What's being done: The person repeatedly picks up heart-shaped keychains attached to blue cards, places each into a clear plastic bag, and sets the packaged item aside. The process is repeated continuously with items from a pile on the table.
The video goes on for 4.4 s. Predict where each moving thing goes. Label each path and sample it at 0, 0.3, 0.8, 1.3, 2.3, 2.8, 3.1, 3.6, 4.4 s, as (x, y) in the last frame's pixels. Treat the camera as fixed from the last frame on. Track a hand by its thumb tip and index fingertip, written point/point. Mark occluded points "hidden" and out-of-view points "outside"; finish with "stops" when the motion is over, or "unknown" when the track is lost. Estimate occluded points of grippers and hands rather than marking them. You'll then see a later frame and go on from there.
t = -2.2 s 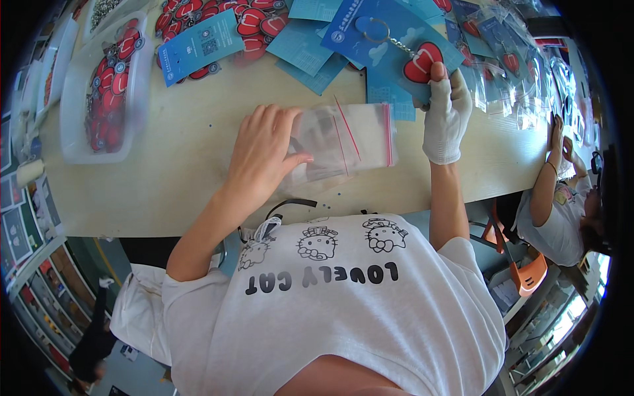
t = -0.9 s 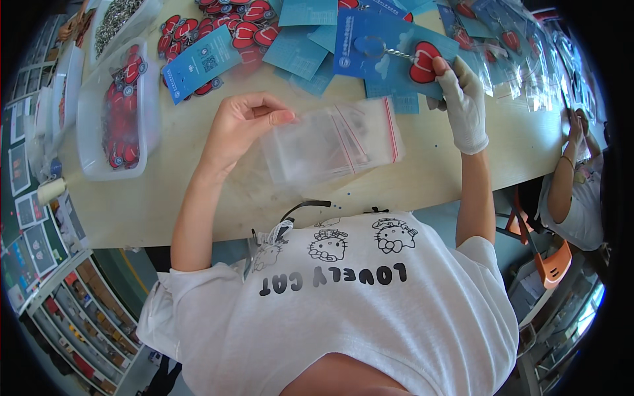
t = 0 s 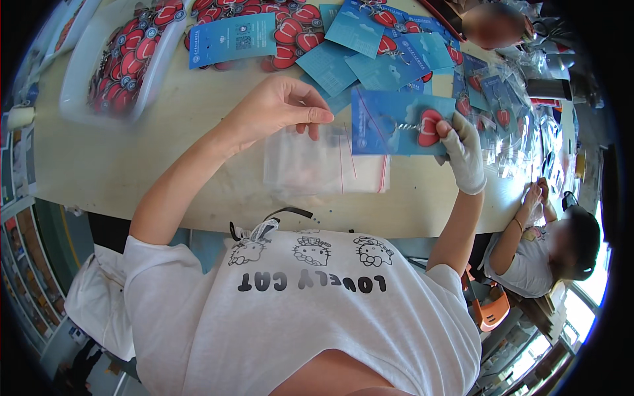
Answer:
blue card with red heart keychain: (402, 123) (355, 137) (334, 135) (324, 135) (483, 95) stops
blue card with red heart keychain: (357, 28) (357, 28) (357, 28) (357, 28) (365, 15) (380, 3) (362, 20) outside (353, 9)
clear plastic bag: (332, 117) (335, 143) (323, 139) (324, 135) (486, 104) stops
left hand: (331, 118)/(325, 121) (344, 132)/(334, 127) (320, 143)/(323, 113) (336, 134)/(335, 102) (369, 5)/outside outside outside outside outside
right hand: (439, 121)/(430, 126) (395, 126)/(393, 133) (376, 127)/(377, 132) (388, 135)/(381, 128) (472, 105)/(476, 95) (416, 42)/outside (425, 29)/outside (385, 57)/(398, 51) (364, 76)/(405, 33)

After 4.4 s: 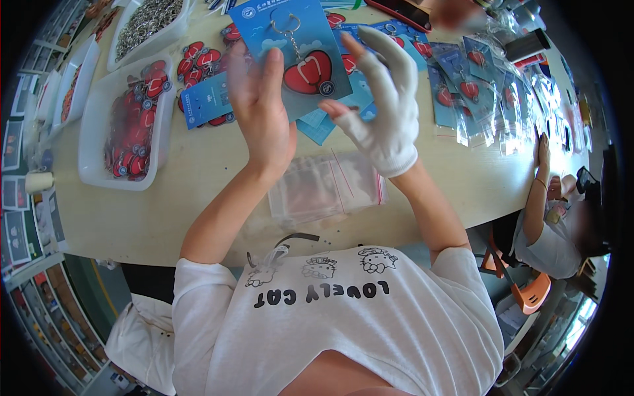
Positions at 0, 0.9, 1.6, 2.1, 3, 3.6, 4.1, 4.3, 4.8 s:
blue card with red heart keychain: (292, 54) (332, 85) (366, 114) (355, 133) (317, 170) (332, 179) (509, 87) (491, 79) (491, 79)
blue card with red heart keychain: (359, 83) (359, 83) (359, 83) (359, 83) (359, 83) (359, 83) (359, 83) (353, 86) (403, 32)
clear plastic bag: hidden hidden (311, 184) (306, 155) (316, 170) (334, 179) (510, 91) (493, 85) (493, 85)
left hand: (272, 51)/(266, 35) (320, 81)/(312, 62) (302, 183)/(298, 159) (297, 158)/(295, 159) (329, 156)/(324, 153) (367, 166)/(368, 142) (376, 64)/(372, 37) (374, 62)/(374, 47) outside
right hand: (327, 106)/(346, 56) (363, 87)/(356, 98) (408, 135)/(406, 122) (410, 130)/(403, 123) (380, 148)/(371, 142) (395, 161)/(389, 149) (515, 121)/(513, 117) (508, 115)/(519, 115) (399, 58)/(396, 47)

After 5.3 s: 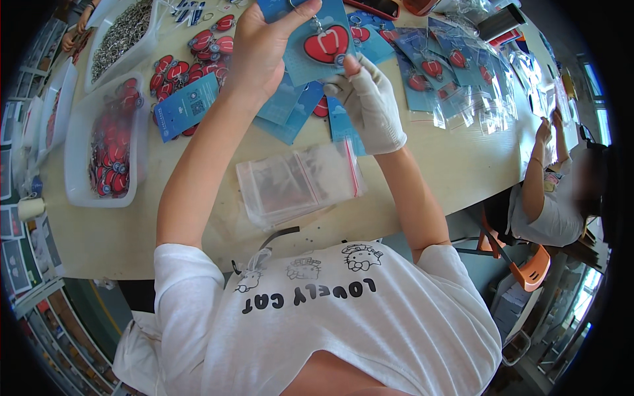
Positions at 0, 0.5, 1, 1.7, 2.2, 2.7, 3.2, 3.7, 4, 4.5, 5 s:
blue card with red heart keychain: (312, 30) (302, 58) (364, 77) (334, 114) (324, 131) (339, 113) (319, 154) (283, 151) (274, 180) (328, 129) (464, 41)
clear plastic bag: hidden hidden (283, 186) (274, 180) (264, 165) (274, 143) (296, 161) (292, 148) (287, 174) (337, 129) (460, 49)
left hand: (319, 2)/outside (306, 35)/(297, 22) (276, 194)/(271, 161) (258, 161)/(255, 153) (255, 165)/(255, 144) (269, 154)/(268, 139) (291, 153)/(289, 141) (302, 149)/(292, 121) (323, 157)/(324, 126) (354, 108)/(351, 73) (294, 92)/(270, 57)
right hand: (349, 57)/(337, 53) (339, 71)/(333, 68) (392, 104)/(392, 90) (378, 138)/(378, 116) (370, 144)/(367, 124) (396, 121)/(387, 98) (382, 134)/(365, 111) (351, 126)/(343, 117) (342, 145)/(335, 137) (401, 119)/(393, 103) (446, 67)/(460, 55)

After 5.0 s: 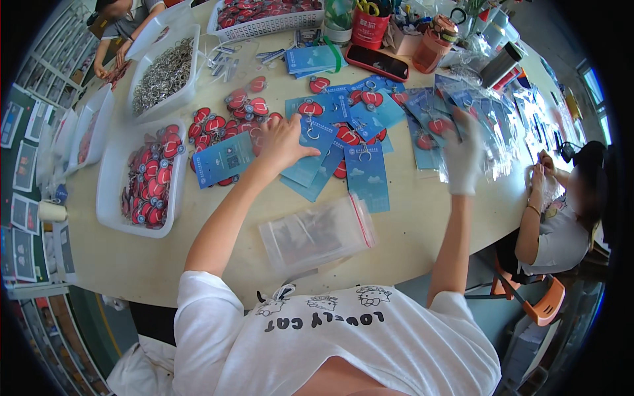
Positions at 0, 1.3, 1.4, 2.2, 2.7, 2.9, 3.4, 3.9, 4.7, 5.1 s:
blue card with red heart keychain: (309, 150) (282, 112) (279, 110) (366, 151) (357, 180) (377, 174) (407, 149) (388, 186) (399, 192) (393, 192)
stack of clear plastic bags: (317, 234) (317, 234) (317, 234) (317, 234) (324, 234) (323, 233) (320, 231) (325, 234) (343, 270) (298, 226)
left hand: (318, 154)/(297, 120) (262, 105)/(267, 96) (258, 110)/(262, 101) (313, 223)/(309, 203) (322, 217)/(318, 210) (320, 214)/(315, 212) (316, 203)/(312, 206) (319, 234)/(307, 194) (316, 276)/(314, 263) (284, 257)/(293, 237)
right hand: (450, 126)/(462, 112) (333, 139)/(338, 123) (328, 140)/(337, 124) (399, 168)/(394, 162) (387, 191)/(385, 183) (408, 186)/(404, 179) (446, 161)/(443, 156) (421, 194)/(416, 188) (429, 203)/(422, 198) (424, 201)/(418, 198)

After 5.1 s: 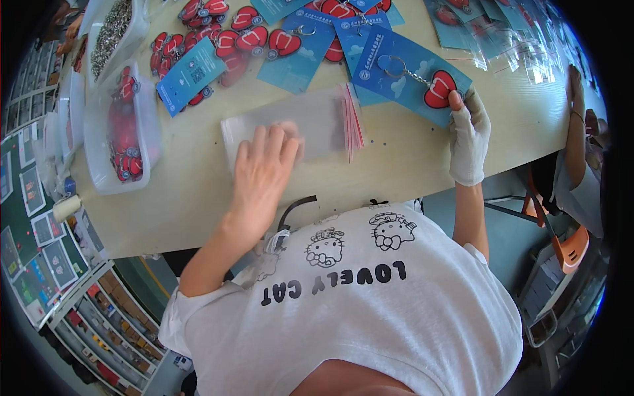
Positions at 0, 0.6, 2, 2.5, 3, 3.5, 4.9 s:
blue card with red heart keychain: (411, 76) (417, 73) (351, 69) (324, 96) (286, 114) (434, 34) hidden
blue card with red heart keychain: (296, 51) (296, 51) (296, 51) (296, 51) (296, 51) (296, 51) outside
clear plastic bag: hidden (301, 126) (277, 89) (294, 110) (288, 113) (440, 36) hidden
left hand: (282, 170)/(287, 146) (310, 126)/(298, 106) (267, 84)/(270, 85) (307, 90)/(300, 84) (313, 90)/(304, 81) (337, 10)/outside outside
right hand: (456, 92)/(447, 87) (459, 89)/(450, 82) (409, 51)/(401, 43) (366, 72)/(357, 54) (351, 91)/(339, 82) (491, 70)/(484, 55) (264, 45)/outside

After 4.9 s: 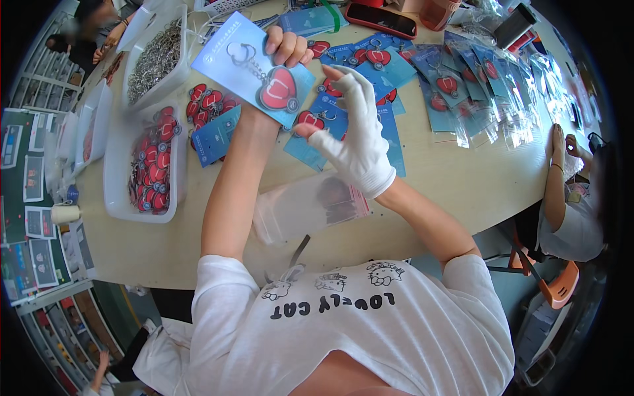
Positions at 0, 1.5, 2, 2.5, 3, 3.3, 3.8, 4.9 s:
blue card with red heart keychain: (254, 69) (254, 94) (246, 108) (217, 127) (212, 129) (231, 124) (385, 101) (396, 124)
left hand: (263, 37)/(265, 52) (254, 61)/(257, 77) (238, 80)/(254, 90) (205, 89)/(213, 110) (196, 97)/(205, 113) (229, 107)/(235, 107) (321, 199)/(307, 171) (306, 174)/(305, 175)
right hand: (301, 128)/(327, 76) (301, 135)/(327, 78) (303, 107)/(294, 107) (284, 136)/(261, 116) (266, 128)/(277, 139) (286, 122)/(288, 104) (420, 120)/(418, 104) (429, 143)/(426, 135)

